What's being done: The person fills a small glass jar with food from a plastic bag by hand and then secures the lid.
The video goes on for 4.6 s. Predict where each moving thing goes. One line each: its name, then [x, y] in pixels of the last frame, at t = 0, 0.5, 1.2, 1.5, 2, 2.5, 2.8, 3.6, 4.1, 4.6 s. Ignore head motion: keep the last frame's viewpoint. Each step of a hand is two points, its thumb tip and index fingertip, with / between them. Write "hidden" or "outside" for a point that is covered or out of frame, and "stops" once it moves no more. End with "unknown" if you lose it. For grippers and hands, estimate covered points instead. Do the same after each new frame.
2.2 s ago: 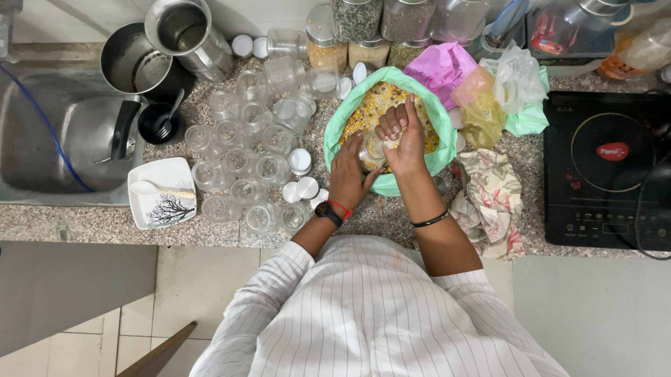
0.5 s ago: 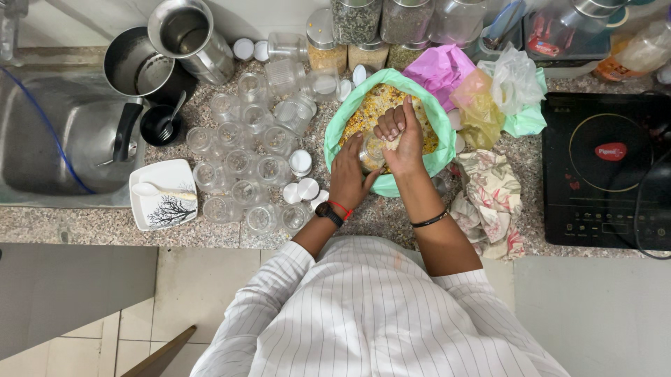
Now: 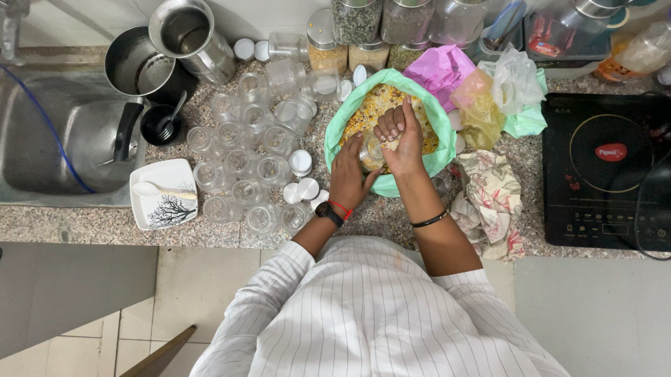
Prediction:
right hand: [411, 96]/[405, 128] [411, 97]/[405, 129] [411, 97]/[404, 129] [409, 96]/[404, 129] [409, 97]/[402, 130] [404, 101]/[397, 133] [410, 99]/[403, 131] [385, 108]/[383, 95] [407, 102]/[400, 124] [432, 91]/[429, 111]

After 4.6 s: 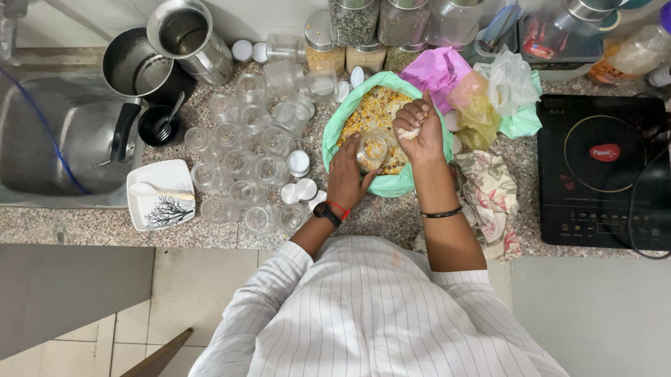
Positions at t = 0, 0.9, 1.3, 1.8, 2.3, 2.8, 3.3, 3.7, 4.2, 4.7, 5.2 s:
right hand: [430, 92]/[427, 112] [407, 95]/[403, 123] [406, 95]/[403, 125] [405, 96]/[402, 126] [405, 97]/[401, 127] [405, 96]/[401, 127] [404, 97]/[399, 129] [404, 99]/[398, 131] [395, 104]/[390, 134] [419, 95]/[414, 125] [388, 120]/[395, 103]

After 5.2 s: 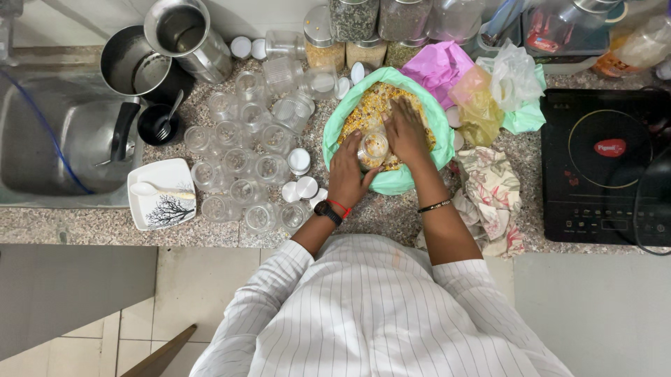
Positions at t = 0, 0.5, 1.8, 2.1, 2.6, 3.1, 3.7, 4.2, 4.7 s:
right hand: [388, 116]/[394, 99] [392, 112]/[395, 123] [409, 94]/[404, 124] stops

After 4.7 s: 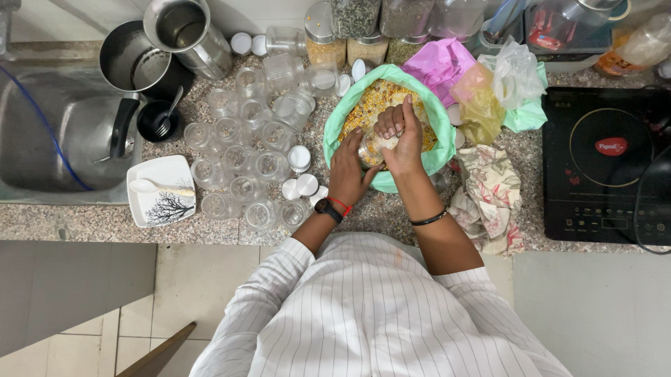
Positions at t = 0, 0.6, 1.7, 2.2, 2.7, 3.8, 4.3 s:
small clear glass jar: [371, 149] [371, 149] [360, 144] [373, 136] [369, 128] [348, 149] [344, 176]
round silver jar lid with white lining: hidden hidden hidden hidden hidden [471, 171] [366, 170]
left hand: [381, 168]/[357, 131] [381, 168]/[358, 131] [370, 158]/[342, 126] [382, 158]/[355, 115] [381, 151]/[350, 107] [360, 174]/[331, 129] [356, 206]/[344, 146]
right hand: [412, 96]/[404, 129] [409, 97]/[400, 131] [402, 111]/[401, 102] [413, 109]/[397, 96] [409, 124]/[402, 100] [484, 174]/[470, 157] [375, 194]/[355, 154]

